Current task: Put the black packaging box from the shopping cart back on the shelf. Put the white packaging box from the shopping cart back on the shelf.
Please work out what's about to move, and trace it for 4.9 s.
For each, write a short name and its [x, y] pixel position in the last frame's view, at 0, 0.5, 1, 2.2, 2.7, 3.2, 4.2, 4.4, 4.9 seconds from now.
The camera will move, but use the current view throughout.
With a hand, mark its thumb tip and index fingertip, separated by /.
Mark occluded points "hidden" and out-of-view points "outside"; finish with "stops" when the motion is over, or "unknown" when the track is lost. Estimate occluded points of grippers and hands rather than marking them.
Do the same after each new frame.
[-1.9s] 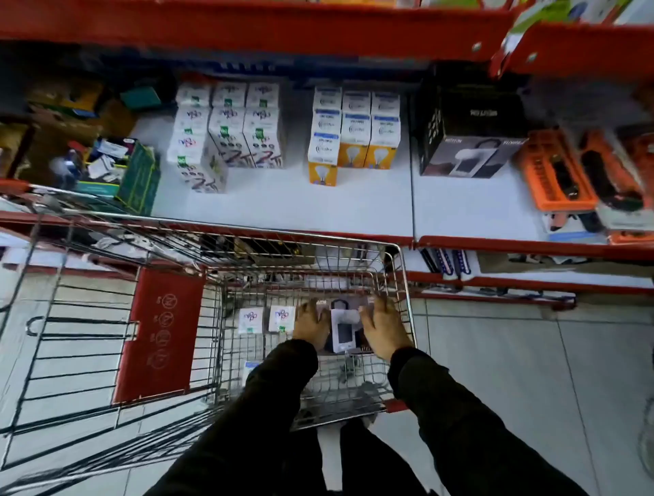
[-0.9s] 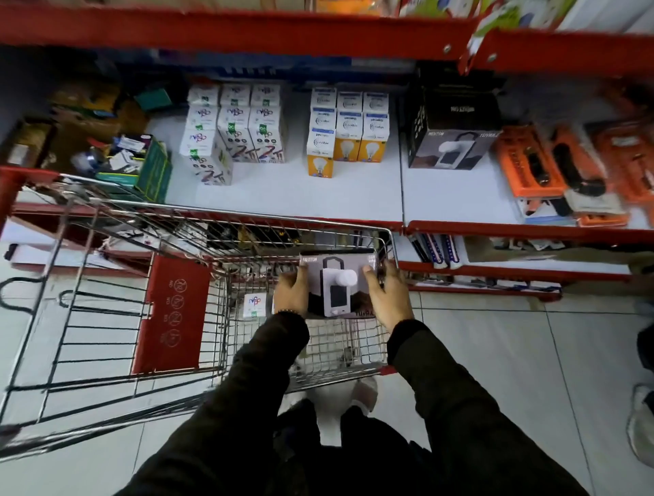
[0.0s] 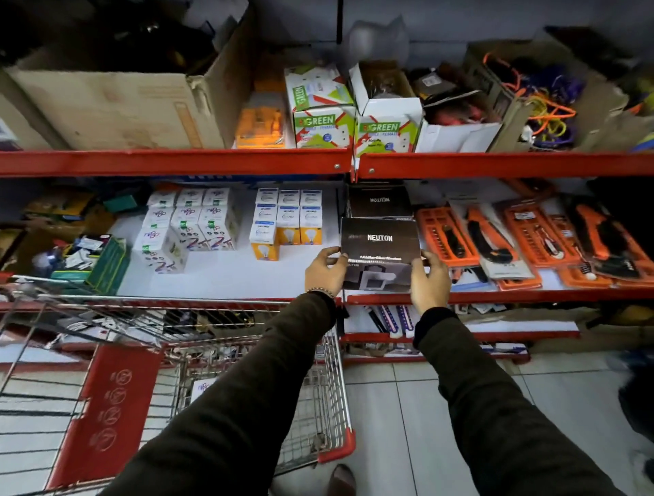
white bulb box with green label: [202, 391] [202, 391] [202, 391] [210, 391] [185, 377] [168, 322] [184, 253] [180, 250] [179, 251]
white bulb box with green label: [232, 385] [232, 385] [232, 385] [229, 386] [219, 373] [208, 319] [210, 251] stops
left hand: [343, 255]/[342, 251] [354, 257]/[350, 251] [322, 283]/[319, 264] [200, 400]/[212, 375] [176, 392]/[179, 357] [160, 340]/[162, 302] [164, 256]/[181, 229] [164, 261]/[175, 236] [186, 359]/[193, 337]
right hand: [416, 260]/[417, 254] [416, 257]/[420, 251] [371, 281]/[381, 266] [236, 391]/[231, 367] [214, 392]/[214, 352] [193, 345]/[199, 301] [204, 254]/[205, 234] [201, 259]/[204, 237] [211, 356]/[217, 332]

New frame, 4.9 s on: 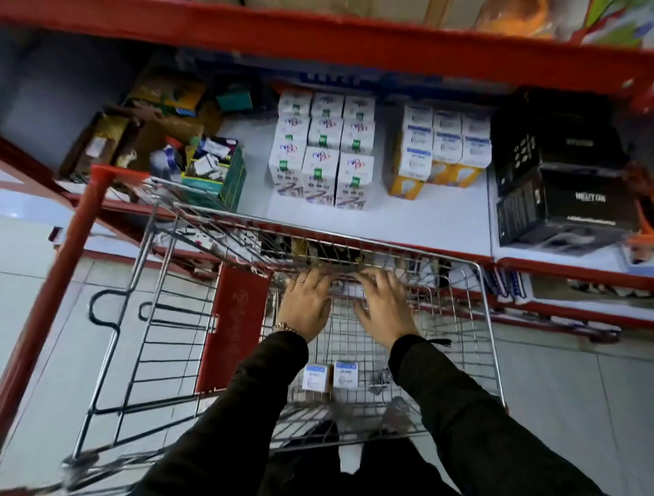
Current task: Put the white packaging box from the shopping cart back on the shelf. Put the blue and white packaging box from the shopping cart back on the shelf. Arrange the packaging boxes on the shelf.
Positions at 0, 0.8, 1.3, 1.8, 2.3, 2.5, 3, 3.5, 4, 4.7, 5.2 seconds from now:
white bulb box with green label: [354, 180] [354, 180] [354, 180] [354, 180] [354, 180] [354, 180] [354, 180] [354, 180] [354, 180] [352, 174] [354, 166]
blue, white and yellow bulb box: [316, 378] [324, 373] [356, 327] [435, 274] [459, 189] [455, 188] [446, 188] [441, 178] stops
blue, white and yellow bulb box: [345, 375] [346, 367] [391, 329] [476, 279] [485, 195] [477, 194] [476, 195] [474, 182] [479, 178] [475, 181] [475, 181]
left hand: [328, 299]/[331, 276] [319, 383]/[322, 356] [353, 341]/[357, 307] [444, 292]/[434, 256] [446, 196]/[461, 168] [442, 192]/[457, 166] [453, 190]/[430, 218] [451, 174]/[437, 197] [430, 173]/[431, 197] [322, 162]/[322, 183] [326, 155]/[324, 178]
right hand: [355, 300]/[358, 275] [356, 370]/[348, 346] [390, 352]/[391, 313] [469, 300]/[477, 259] [484, 210]/[488, 172] [486, 206]/[479, 169] [491, 197]/[471, 213] [485, 182]/[471, 193] [476, 183]/[467, 199] [360, 170]/[365, 175] [359, 169]/[367, 167]

